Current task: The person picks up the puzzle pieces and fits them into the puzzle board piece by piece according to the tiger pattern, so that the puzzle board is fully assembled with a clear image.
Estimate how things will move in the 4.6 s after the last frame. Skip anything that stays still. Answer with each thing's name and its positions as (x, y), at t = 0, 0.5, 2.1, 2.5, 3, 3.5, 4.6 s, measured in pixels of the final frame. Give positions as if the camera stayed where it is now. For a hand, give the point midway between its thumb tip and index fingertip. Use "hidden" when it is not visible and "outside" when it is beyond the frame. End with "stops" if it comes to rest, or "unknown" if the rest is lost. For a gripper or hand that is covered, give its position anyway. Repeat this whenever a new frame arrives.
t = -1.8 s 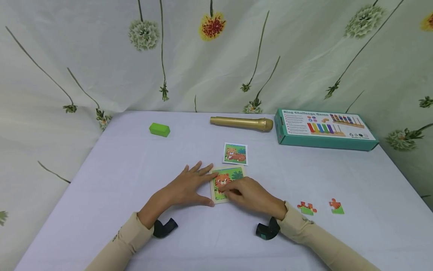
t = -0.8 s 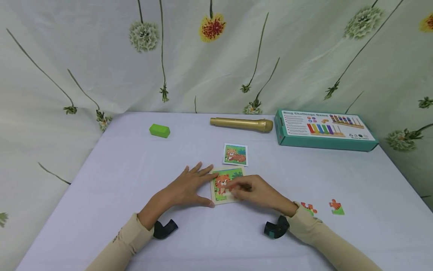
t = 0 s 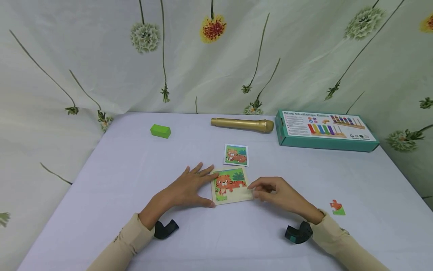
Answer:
right hand: (242, 191) (254, 193) (287, 193) (291, 196) (294, 201) (294, 204) (293, 204)

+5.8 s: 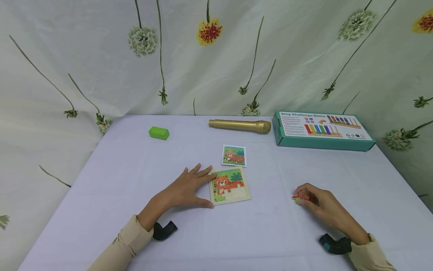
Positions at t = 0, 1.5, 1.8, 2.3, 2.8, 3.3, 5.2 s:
orange and green tiger puzzle edge piece: (301, 198) (261, 186) (253, 187) (247, 187) (240, 190) (237, 190) (229, 193)
right hand: (286, 197) (257, 185) (250, 185) (243, 184) (238, 187) (235, 188) (226, 193)

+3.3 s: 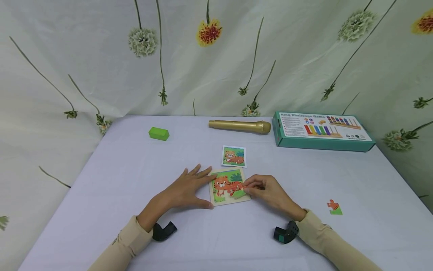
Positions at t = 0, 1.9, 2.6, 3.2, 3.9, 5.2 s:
orange and green tiger puzzle edge piece: (237, 190) (229, 193) stops
right hand: (235, 188) (226, 193) (227, 195) (226, 194) (223, 195) (223, 197)

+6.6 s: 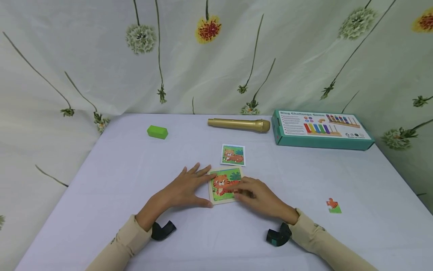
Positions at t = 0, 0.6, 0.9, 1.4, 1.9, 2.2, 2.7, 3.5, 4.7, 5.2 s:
orange and green tiger puzzle corner piece: (334, 205) (334, 205) (334, 205) (334, 205) hidden hidden hidden (333, 205) (335, 204) (328, 197)
right hand: (222, 192) (237, 192) (245, 193) (264, 189) (277, 187) (290, 185) (306, 189) (320, 203) (321, 205) (314, 197)

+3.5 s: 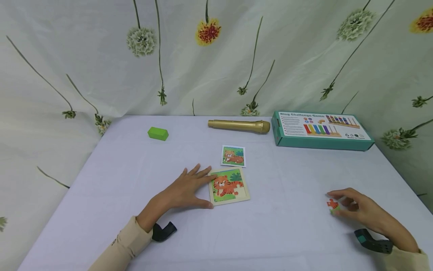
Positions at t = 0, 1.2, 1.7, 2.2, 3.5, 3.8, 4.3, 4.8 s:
orange and green tiger puzzle corner piece: (334, 205) (335, 205) (328, 197) (316, 195) (280, 186) (271, 187) (260, 187) (247, 188)
right hand: (320, 203) (321, 205) (314, 198) (305, 190) (275, 184) (265, 185) (254, 184) (242, 185)

